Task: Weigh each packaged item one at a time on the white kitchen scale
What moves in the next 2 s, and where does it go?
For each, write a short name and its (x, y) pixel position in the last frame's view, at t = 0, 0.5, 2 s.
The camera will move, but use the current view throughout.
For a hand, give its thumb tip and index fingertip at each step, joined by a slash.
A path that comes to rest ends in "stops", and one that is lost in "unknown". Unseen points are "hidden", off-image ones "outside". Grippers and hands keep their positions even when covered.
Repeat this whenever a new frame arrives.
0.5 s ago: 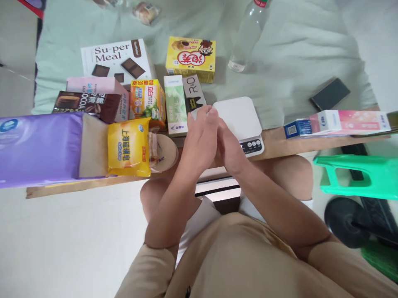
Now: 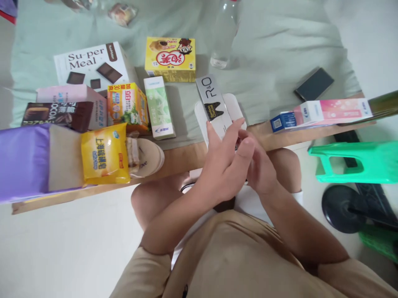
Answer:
silver and black R&O box: (215, 109) (226, 111) (228, 113)
right hand: (245, 145)/(227, 133) (263, 139)/(245, 131) (280, 131)/(268, 136)

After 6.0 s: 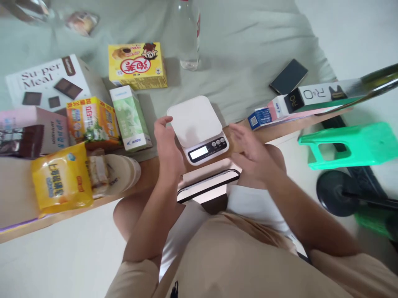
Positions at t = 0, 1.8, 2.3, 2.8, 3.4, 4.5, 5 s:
green and white toothpaste box: (130, 118) (132, 115) (181, 123) (192, 122) stops
left hand: (168, 121)/(169, 119) (141, 127)/(142, 122) (206, 158)/(209, 137) (175, 153)/(174, 137) (166, 136)/(168, 153) (162, 133)/(174, 145) (176, 140)/(176, 125)

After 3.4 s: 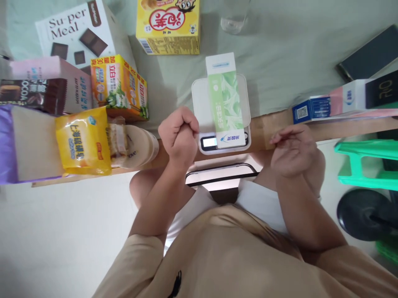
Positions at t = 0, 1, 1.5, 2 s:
left hand: (194, 113)/(193, 134) (191, 108)/(202, 125) (209, 119)/(208, 101) (222, 127)/(221, 102)
right hand: (303, 138)/(279, 136) (288, 137)/(265, 136) (271, 135)/(266, 128) (220, 135)/(229, 108)

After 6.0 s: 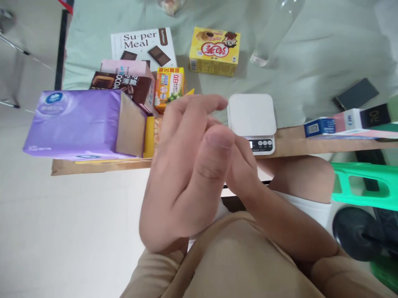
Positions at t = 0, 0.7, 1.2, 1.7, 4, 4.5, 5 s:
yellow soap packet: (189, 94) (287, 104) (268, 109) (266, 111) hidden hidden (328, 102)
right hand: (203, 135)/(184, 126) (280, 121)/(263, 112) (249, 138)/(248, 118) (292, 128)/(283, 112) unknown

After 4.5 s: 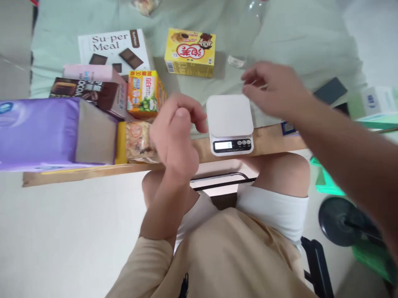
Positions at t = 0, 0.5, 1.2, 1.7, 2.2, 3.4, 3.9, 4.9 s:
clear-wrapped pastry snack: (139, 139) hidden hidden (189, 113) (236, 112) (239, 109) (237, 108) (253, 102)
left hand: (180, 97)/(193, 124) (126, 134)/(160, 132) (130, 128)/(163, 141) unknown
right hand: (241, 91)/(241, 86) (141, 155)/(150, 139) (160, 145)/(163, 134) (193, 134)/(192, 130) (247, 117)/(238, 113) (277, 112)/(262, 115) (263, 118)/(247, 115) (280, 185)/(265, 179)

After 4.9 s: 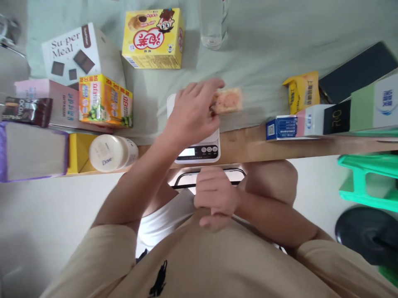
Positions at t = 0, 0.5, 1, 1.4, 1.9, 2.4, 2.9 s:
clear-wrapped pastry snack: (226, 101) (274, 94) (285, 96) (283, 101) stops
cream Dove jar: (112, 153) (112, 153) (112, 153) (112, 153) (112, 153) (117, 158) (154, 120)
left hand: (209, 119)/(223, 90) (265, 73)/(277, 51) (282, 55)/(280, 49) (175, 140)/(180, 125) (105, 184)/(100, 172) (102, 187)/(111, 164) (97, 171)/(130, 138)
right hand: (193, 230)/(204, 207) (191, 242)/(211, 202) (199, 198)/(208, 198) (190, 188)/(197, 193) (134, 187)/(134, 161) (130, 170)/(128, 141) (189, 130)/(185, 105)

